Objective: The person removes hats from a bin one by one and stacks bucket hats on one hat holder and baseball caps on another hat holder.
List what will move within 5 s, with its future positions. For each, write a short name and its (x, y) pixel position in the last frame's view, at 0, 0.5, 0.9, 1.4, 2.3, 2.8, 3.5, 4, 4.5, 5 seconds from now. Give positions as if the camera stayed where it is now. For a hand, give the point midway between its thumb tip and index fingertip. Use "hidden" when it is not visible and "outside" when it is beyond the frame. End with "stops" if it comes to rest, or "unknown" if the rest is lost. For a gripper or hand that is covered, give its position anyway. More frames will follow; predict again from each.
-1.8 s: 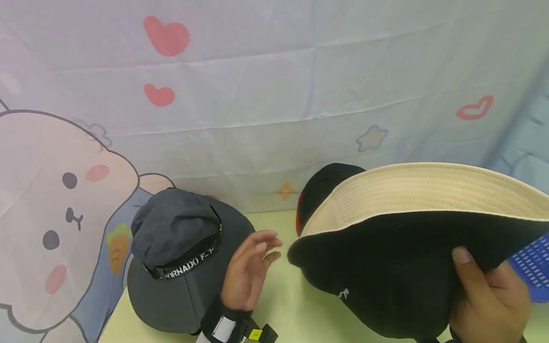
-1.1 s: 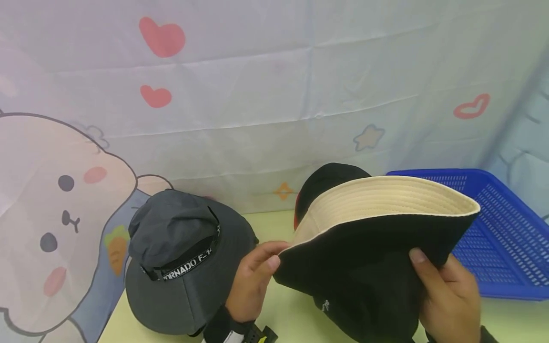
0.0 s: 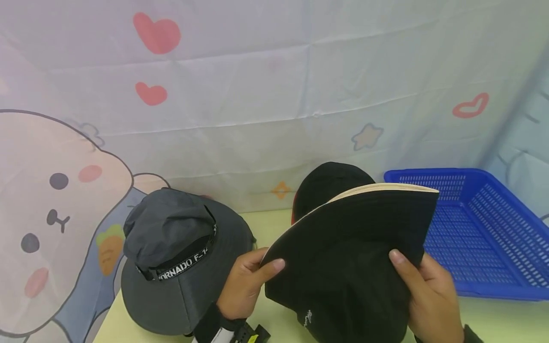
black bucket hat with cream lining: (353, 270) (348, 271) (342, 272) (333, 279) (296, 296) (280, 298) (265, 286) (256, 277) (247, 274) (251, 272)
left hand: (292, 253) (288, 255) (280, 255) (272, 258) (238, 252) (222, 247) (206, 235) (199, 228) (189, 233) (185, 234)
right hand: (388, 248) (389, 244) (404, 241) (390, 229) (352, 242) (331, 260) (312, 291) (304, 307) (307, 299) (320, 296)

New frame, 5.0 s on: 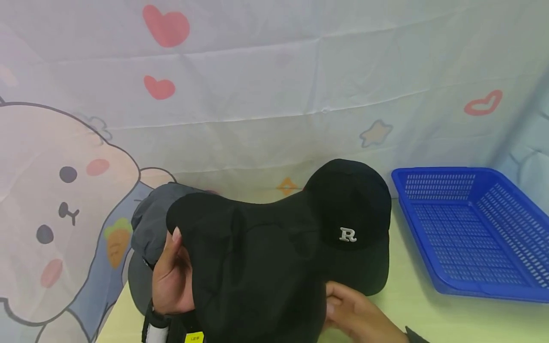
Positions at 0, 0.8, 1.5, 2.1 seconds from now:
black bucket hat with cream lining: (256, 267) (283, 251) (311, 236) (331, 206)
left hand: (191, 229) (216, 218) (251, 207) (272, 190)
right hand: (324, 293) (353, 267) (383, 233) (395, 206)

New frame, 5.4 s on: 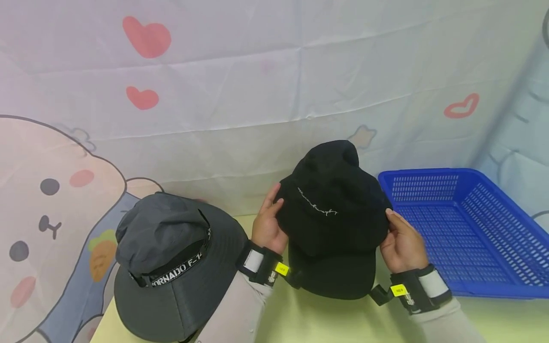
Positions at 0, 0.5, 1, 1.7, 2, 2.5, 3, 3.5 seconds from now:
black bucket hat with cream lining: (333, 200) (332, 201) (330, 204) (329, 210) (329, 211) (328, 215) (327, 218) hidden
left hand: (290, 188) (290, 192) (290, 196) (288, 202) (289, 204) stops

